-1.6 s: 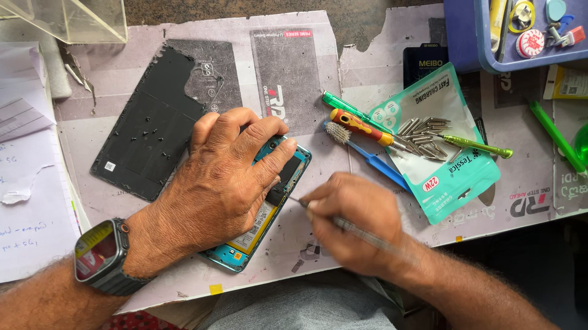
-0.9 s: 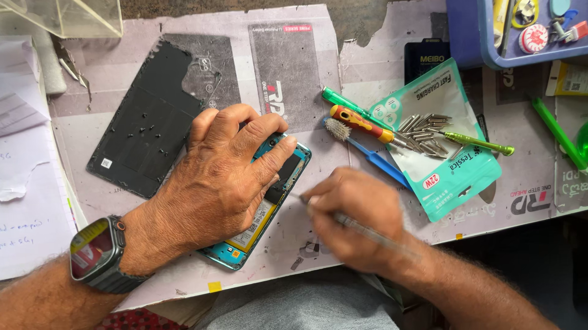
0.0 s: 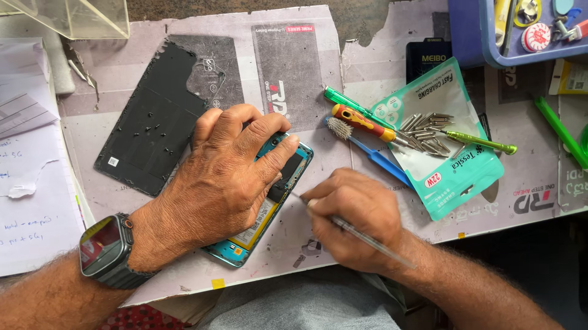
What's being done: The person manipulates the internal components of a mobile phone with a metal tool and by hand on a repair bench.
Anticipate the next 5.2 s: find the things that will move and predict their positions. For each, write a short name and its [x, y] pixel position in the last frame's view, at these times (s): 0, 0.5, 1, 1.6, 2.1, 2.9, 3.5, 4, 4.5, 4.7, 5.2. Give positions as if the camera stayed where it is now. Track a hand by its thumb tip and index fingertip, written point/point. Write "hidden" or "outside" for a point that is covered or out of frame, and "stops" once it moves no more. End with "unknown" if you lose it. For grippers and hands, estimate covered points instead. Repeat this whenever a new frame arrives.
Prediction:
metal tweezers: [356, 232] [353, 233] [348, 238] [319, 217] [295, 224] [419, 313] [361, 226] [369, 232] [360, 225] stops
right hand: [311, 210]/[322, 208] [311, 212]/[318, 208] [309, 216]/[314, 216] [301, 198]/[301, 187] [313, 199]/[294, 176] [350, 319]/[337, 265] [318, 227]/[317, 207] [321, 216]/[333, 208] [313, 213]/[325, 206] [314, 209]/[326, 203] [315, 207]/[328, 202]

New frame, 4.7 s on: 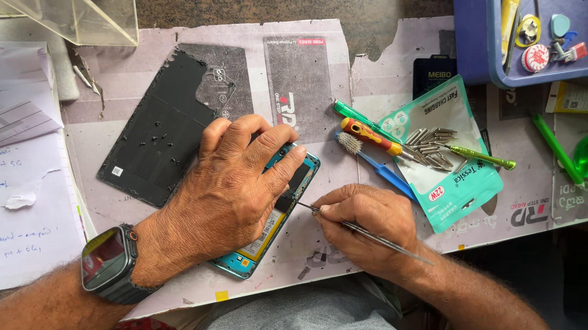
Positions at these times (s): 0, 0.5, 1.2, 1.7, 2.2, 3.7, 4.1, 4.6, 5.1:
opened teal smartphone: [264, 210] [263, 213] [263, 213] [265, 211] [262, 213] [257, 219] [261, 215] stops
metal tweezers: [364, 233] [366, 230] [367, 229] [368, 222] [395, 218] [396, 233] [371, 217] [382, 215] [368, 220]
right hand: [318, 218]/[331, 212] [319, 216]/[333, 211] [319, 213]/[332, 210] [322, 211]/[336, 208] [339, 206]/[341, 197] [353, 242]/[338, 235] [334, 226]/[335, 199] [332, 206]/[345, 199] [322, 214]/[336, 206]

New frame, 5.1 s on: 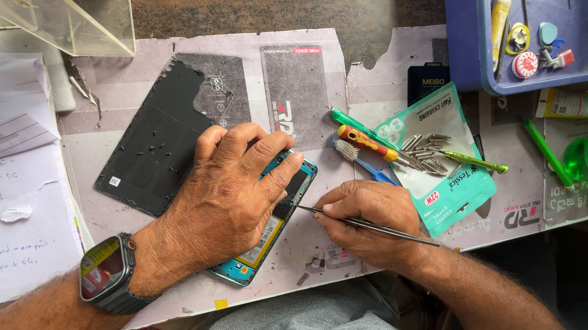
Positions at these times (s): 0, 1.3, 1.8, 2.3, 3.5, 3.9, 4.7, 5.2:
metal tweezers: [366, 225] [372, 219] [366, 231] [373, 230] [372, 220] [378, 208] stops
right hand: [319, 218]/[333, 210] [326, 202]/[341, 202] [318, 215]/[336, 213] [318, 211]/[332, 208] [326, 205]/[342, 201] [331, 193]/[347, 191] [329, 200]/[346, 195] [332, 193]/[348, 192]

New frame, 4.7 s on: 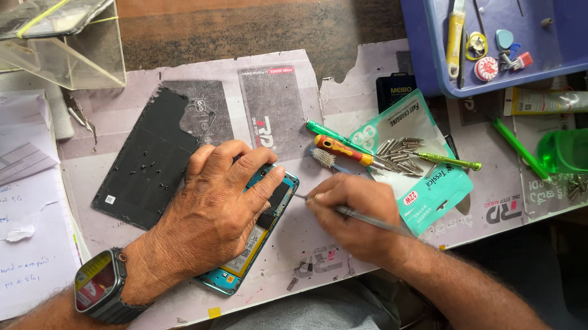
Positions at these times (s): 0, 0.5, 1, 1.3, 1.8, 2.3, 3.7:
opened teal smartphone: [246, 229] [244, 231] [244, 235] [239, 239] [224, 218] [211, 220] [213, 224]
metal tweezers: [355, 215] [357, 211] [363, 205] [368, 209] [363, 222] [351, 218] [353, 213]
left hand: [263, 204]/[280, 168] [261, 208]/[278, 171] [265, 215]/[281, 168] [265, 229]/[280, 188] [268, 251]/[265, 173] [265, 255]/[266, 180] [262, 257]/[269, 186]
right hand: [312, 205]/[326, 199] [314, 198]/[328, 196] [319, 195]/[332, 192] [321, 207]/[336, 200] [324, 229]/[327, 209] [310, 228]/[313, 215] [307, 220]/[320, 212]

